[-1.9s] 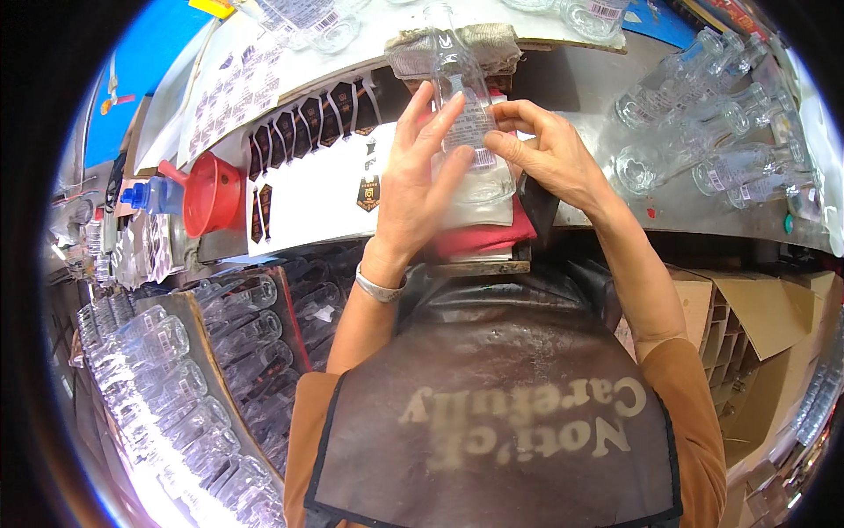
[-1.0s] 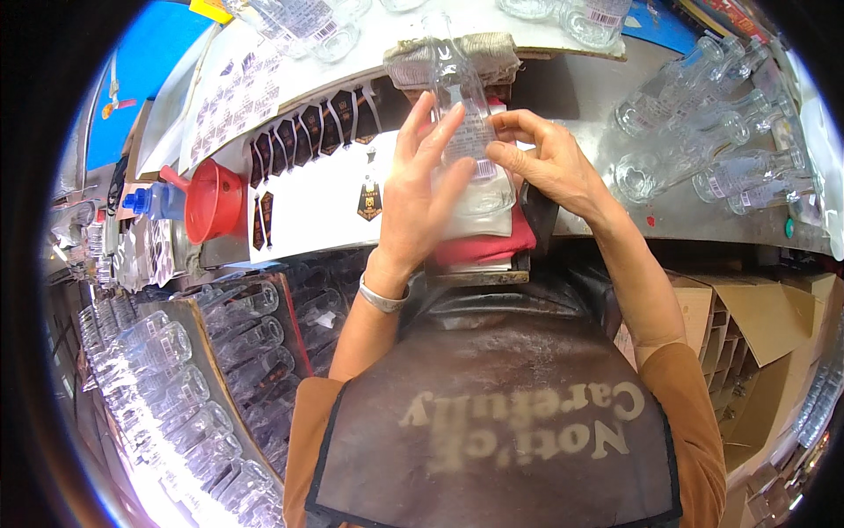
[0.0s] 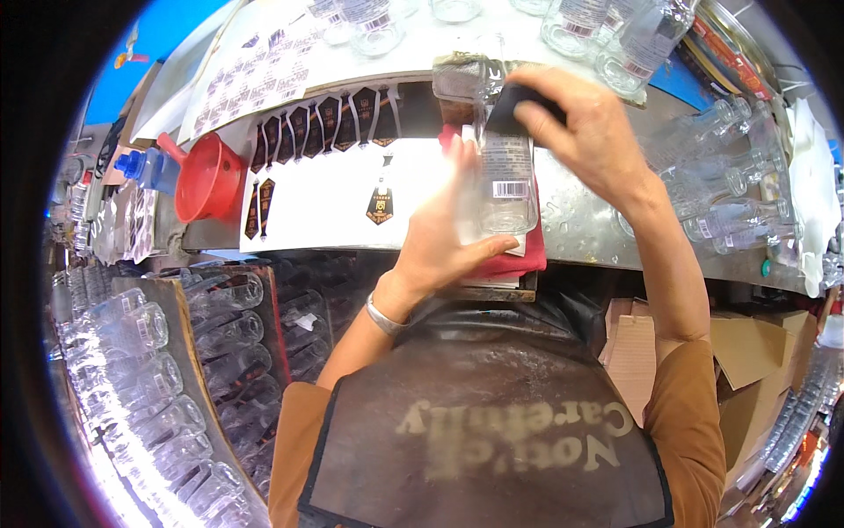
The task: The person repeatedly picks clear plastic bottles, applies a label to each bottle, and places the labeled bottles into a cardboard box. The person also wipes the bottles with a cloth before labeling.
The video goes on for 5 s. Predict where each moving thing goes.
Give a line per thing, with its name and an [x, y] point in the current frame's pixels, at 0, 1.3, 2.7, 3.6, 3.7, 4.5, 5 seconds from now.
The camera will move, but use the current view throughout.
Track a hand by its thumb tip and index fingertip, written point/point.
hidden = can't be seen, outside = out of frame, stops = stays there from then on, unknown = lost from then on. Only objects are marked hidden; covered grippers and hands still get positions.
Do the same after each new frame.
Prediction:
clear bottle with barcode label: [506, 152] [489, 160] outside [513, 4] stops
clear long-necked bottle: [686, 191] [686, 191] [686, 191] [610, 159] [545, 164] [495, 149] [496, 149]
black flat scraper: [518, 110] [534, 238] [668, 265] [678, 191] [620, 120] [542, 257] [539, 261]
clear label with text and barcode: [509, 166] [490, 170] outside hidden hidden hidden hidden
left hand: [507, 232]/[455, 136] [488, 242]/[462, 154] outside [557, 195]/[542, 81] [537, 211]/[516, 114] [476, 182]/[459, 139] [499, 191]/[467, 139]
right hand: [529, 105]/[517, 75] [536, 223]/[528, 202] [659, 254]/[655, 225] [667, 70]/[656, 47] [597, 19]/[576, 14] [518, 194]/[512, 174] [528, 192]/[521, 169]

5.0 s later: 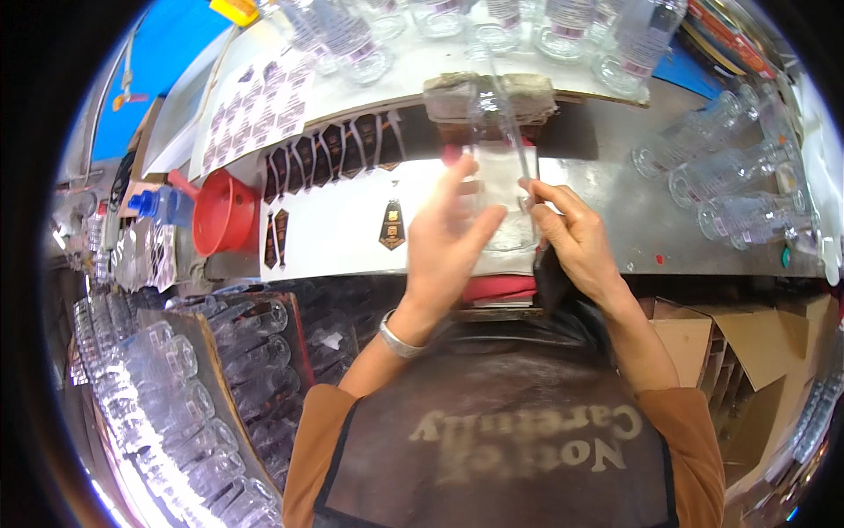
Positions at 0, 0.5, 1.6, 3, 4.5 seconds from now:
black flat scraper: [551, 277] [580, 265] [552, 291] [557, 179] [560, 274]
black tie-shaped label: [392, 224] hidden [356, 253] [510, 191] [506, 185]
left hand: [506, 212]/[470, 160] [412, 265]/[391, 224] [345, 252]/[358, 246] [513, 209]/[505, 146] [488, 204]/[462, 154]
right hand: [536, 209]/[529, 184] [570, 199]/[554, 184] [530, 242]/[537, 193] [500, 99]/[518, 133] [525, 207]/[525, 169]

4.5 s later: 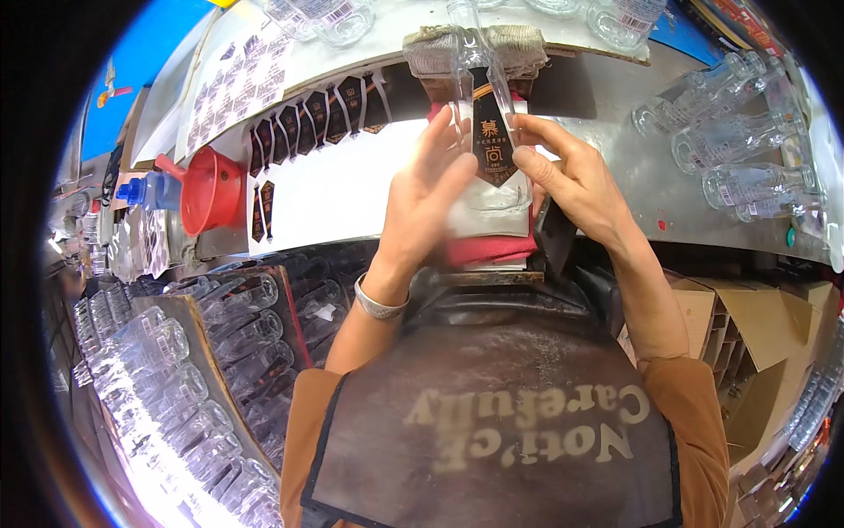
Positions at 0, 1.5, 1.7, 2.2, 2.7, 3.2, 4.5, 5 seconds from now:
clear long-necked bottle: [488, 132] [490, 125] [483, 110] [490, 122] stops
black flat scraper: [554, 235] [485, 42] [512, 78] [562, 159] [540, 134] [551, 138] [509, 161] [509, 37]
black tie-shaped label: [491, 139] [494, 137] [492, 114] [495, 145] stops
left hand: [473, 161]/[446, 112] [487, 164]/[456, 113] [433, 133]/[444, 110] [469, 59]/[468, 91] [452, 60]/[491, 84] [442, 72]/[488, 91] [375, 114]/[405, 105] [390, 133]/[408, 116]
right hand: [513, 163]/[515, 125] [485, 37]/[473, 9] [512, 192]/[487, 187] [542, 87]/[523, 108] [475, 57]/[512, 106] [528, 58]/[510, 91] [544, 176]/[526, 157] [523, 32]/[513, 9]

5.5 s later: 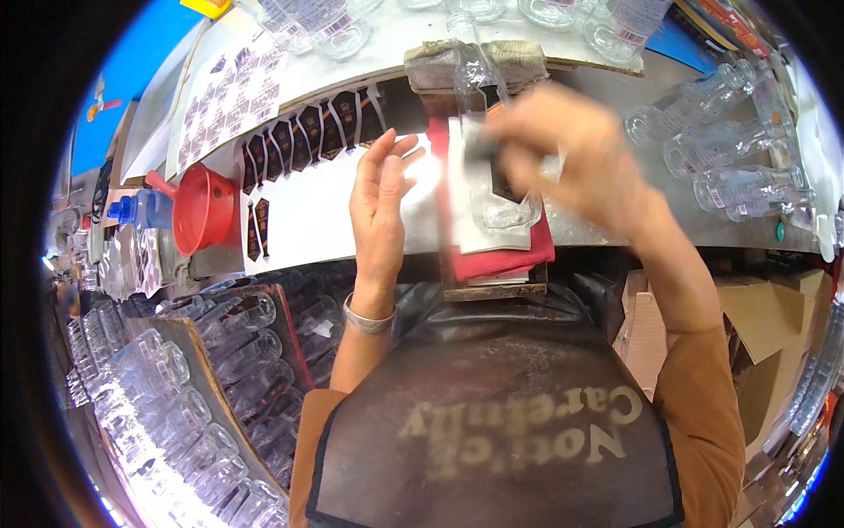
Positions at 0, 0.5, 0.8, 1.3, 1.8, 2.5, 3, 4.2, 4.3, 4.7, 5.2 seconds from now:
clear long-necked bottle: [494, 143] [496, 142] [491, 140] [497, 134] [515, 142] [539, 156] [454, 145] [494, 133] stops
black flat scraper: [498, 156] [547, 70] [593, 189] [591, 270] [592, 224] hidden hidden [569, 227] [573, 230] [579, 227] [603, 234]
clear label with text and barcode: hidden hidden hidden hidden hidden hidden [236, 75] [510, 151] [514, 167] [515, 170] [514, 183]
left hand: [391, 158]/[395, 134] [504, 232]/[455, 130] [525, 230]/[454, 135] [473, 220]/[423, 137] [232, 98]/[203, 98] [222, 66]/[218, 71] [200, 80]/[208, 79] [478, 151]/[487, 121] [485, 153]/[494, 122] [491, 172]/[495, 159] [485, 156]/[486, 142]
right hand: [518, 164]/[493, 141] [542, 97]/[531, 69] [605, 134]/[567, 159] [553, 187]/[555, 158] [575, 156]/[578, 142] [586, 133]/[588, 126] [450, 107]/[430, 71] [526, 138]/[517, 151] [523, 148]/[519, 162] [530, 149]/[526, 181] [571, 137]/[536, 157]

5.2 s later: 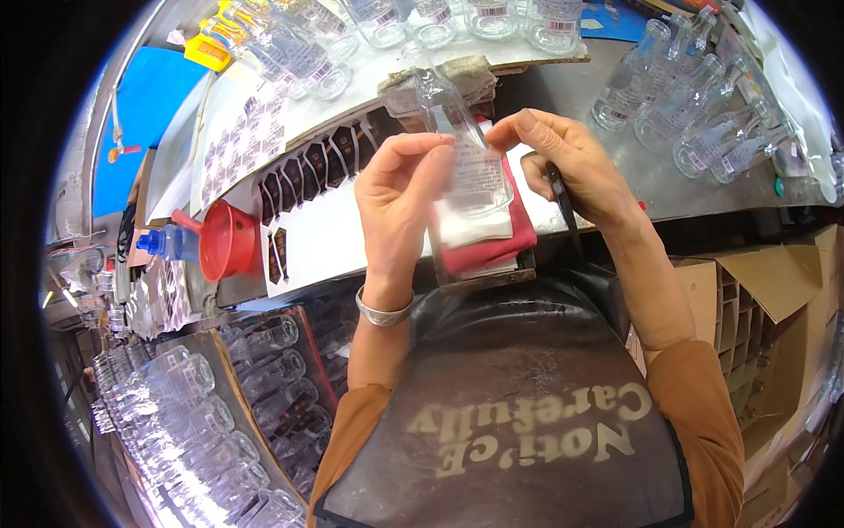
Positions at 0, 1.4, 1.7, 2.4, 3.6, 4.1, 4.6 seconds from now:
black flat scraper: [563, 201] [549, 195] [545, 212] [538, 224] [544, 223] [512, 157] [494, 136]
clear label with text and barcode: [473, 172] [464, 162] [472, 160] [464, 157] stops
left hand: [443, 152]/[443, 141] [426, 152]/[416, 133] [474, 161]/[429, 128] [467, 182]/[445, 127] [463, 172]/[446, 127] [464, 173]/[447, 128] [486, 221]/[417, 143]
right hand: [507, 120]/[491, 148] [484, 118]/[493, 122] [493, 145]/[492, 135] [492, 148]/[484, 157] [479, 159]/[479, 141] [518, 141]/[504, 121] [489, 158]/[467, 147]

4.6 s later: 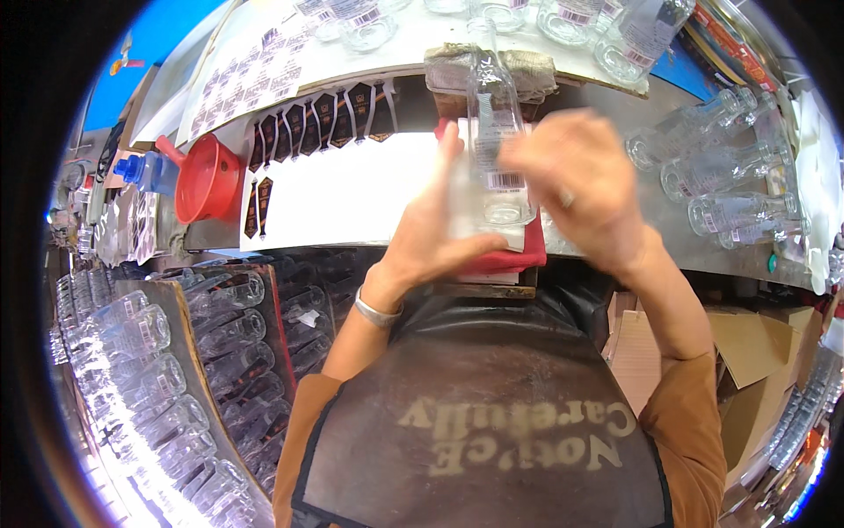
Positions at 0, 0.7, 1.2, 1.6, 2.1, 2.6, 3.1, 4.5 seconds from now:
clear long-necked bottle: [498, 139] [499, 139] [488, 147] [501, 143] [493, 141] [521, 149] [718, 220] [724, 414]
black flat scraper: [536, 145] [520, 102] [513, 235] [525, 89] [481, 183] [632, 211] [723, 242] [703, 422]
clear label with text and barcode: [501, 156] [505, 155] [487, 160] [503, 156] [496, 137] [521, 173] hidden hidden
left hand: [500, 228]/[450, 126] [496, 234]/[437, 132] [475, 232]/[450, 154] [489, 231]/[460, 149] [487, 232]/[433, 137] [475, 133]/[482, 107] [558, 227]/[559, 142] [660, 359]/[678, 335]
right hand: [532, 170]/[516, 153] [524, 110]/[512, 88] [544, 225]/[529, 210] [533, 87]/[528, 57] [510, 199]/[498, 189] [553, 55]/[539, 45] [738, 178]/[744, 172] [729, 413]/[732, 422]

